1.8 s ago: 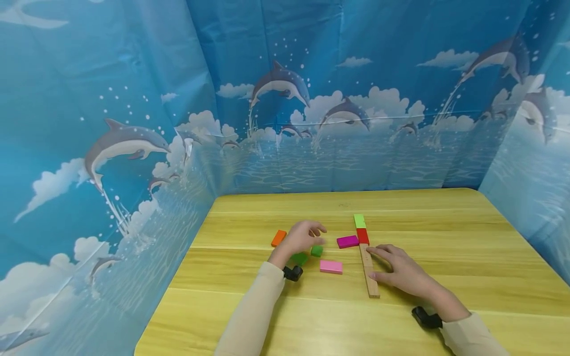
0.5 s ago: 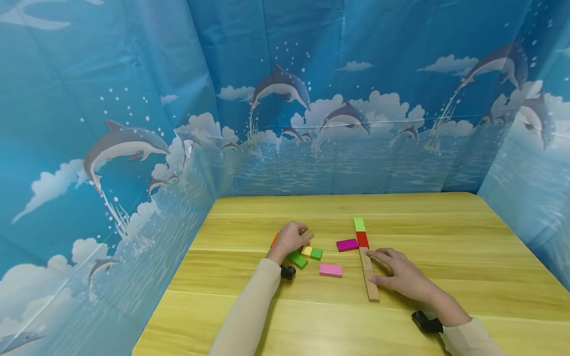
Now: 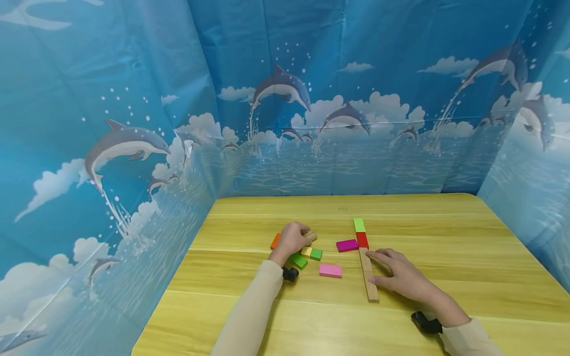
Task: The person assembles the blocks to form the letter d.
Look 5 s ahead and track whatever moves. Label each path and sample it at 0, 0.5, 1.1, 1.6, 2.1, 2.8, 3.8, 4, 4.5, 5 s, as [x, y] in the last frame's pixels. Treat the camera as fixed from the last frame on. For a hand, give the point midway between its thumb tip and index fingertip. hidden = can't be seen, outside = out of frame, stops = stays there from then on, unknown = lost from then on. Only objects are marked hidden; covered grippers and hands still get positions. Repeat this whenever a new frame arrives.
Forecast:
plain wooden cylinder block: [311, 236] [319, 239] [327, 246] stops
small green square block: [316, 254] [316, 254] [323, 259] [325, 264] [324, 264] [324, 264] [324, 264] [324, 264] [324, 264] hidden
left hand: [320, 234] [330, 237] [337, 243] [342, 249] [343, 249] [343, 248] [343, 246] [341, 242] [344, 246] [349, 263]

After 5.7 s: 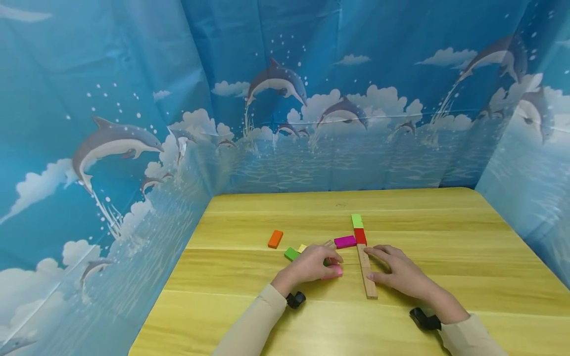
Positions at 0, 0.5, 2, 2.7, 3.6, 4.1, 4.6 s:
pink rectangular block: [335, 271] [333, 270] [317, 261] [314, 260] [315, 259] [313, 264] [313, 264]
left hand: [351, 269] [346, 271] [326, 264] [325, 260] [326, 260] [322, 251] [309, 241]

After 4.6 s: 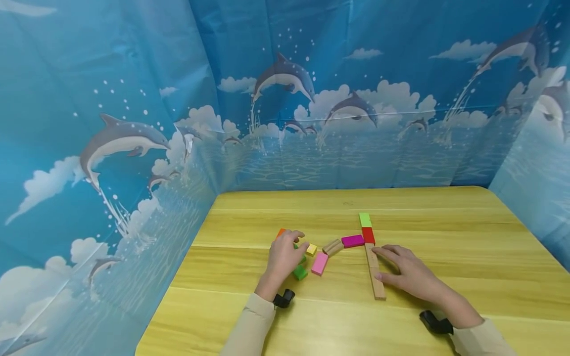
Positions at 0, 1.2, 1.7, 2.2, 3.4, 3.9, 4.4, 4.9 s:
long green rectangular block: hidden [297, 253] [298, 253] [298, 253] [305, 257] [309, 264] [315, 274] [317, 282]
left hand: [315, 240] [308, 250] [309, 254] [309, 252] [318, 256] [322, 264] [328, 273] [330, 281]

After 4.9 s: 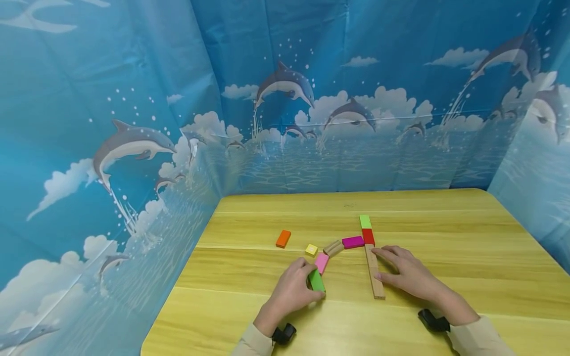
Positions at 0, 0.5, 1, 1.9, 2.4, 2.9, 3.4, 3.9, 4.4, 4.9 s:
left hand: [330, 281] [330, 284] [331, 287] [329, 283] [316, 258] [299, 238] [297, 232] [293, 234] [294, 236] [294, 239]

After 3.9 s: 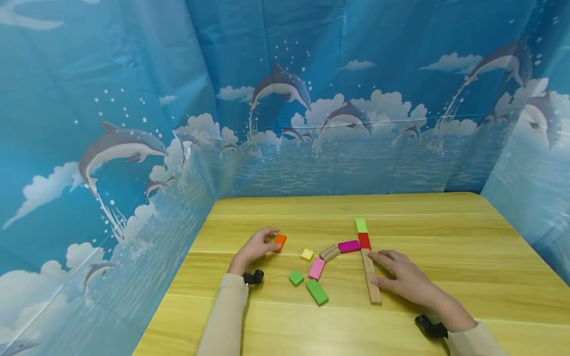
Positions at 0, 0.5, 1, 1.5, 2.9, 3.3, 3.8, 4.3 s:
orange rectangular block: [280, 242] [280, 242] [279, 242] [278, 242] [279, 240] [289, 238] [302, 241] [312, 247]
left hand: [288, 238] [290, 240] [289, 243] [289, 242] [287, 236] [298, 234] [310, 238] [322, 244]

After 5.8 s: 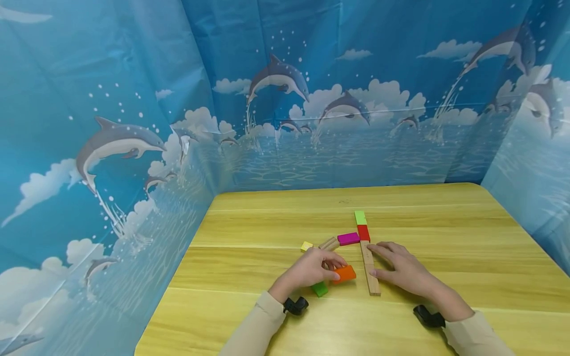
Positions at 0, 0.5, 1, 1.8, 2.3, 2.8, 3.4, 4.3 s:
orange rectangular block: [344, 275] [345, 285] [345, 289] [342, 293] stops
left hand: [353, 273] [354, 280] [354, 284] [352, 288] [352, 290] [352, 291] [337, 258] [318, 244]

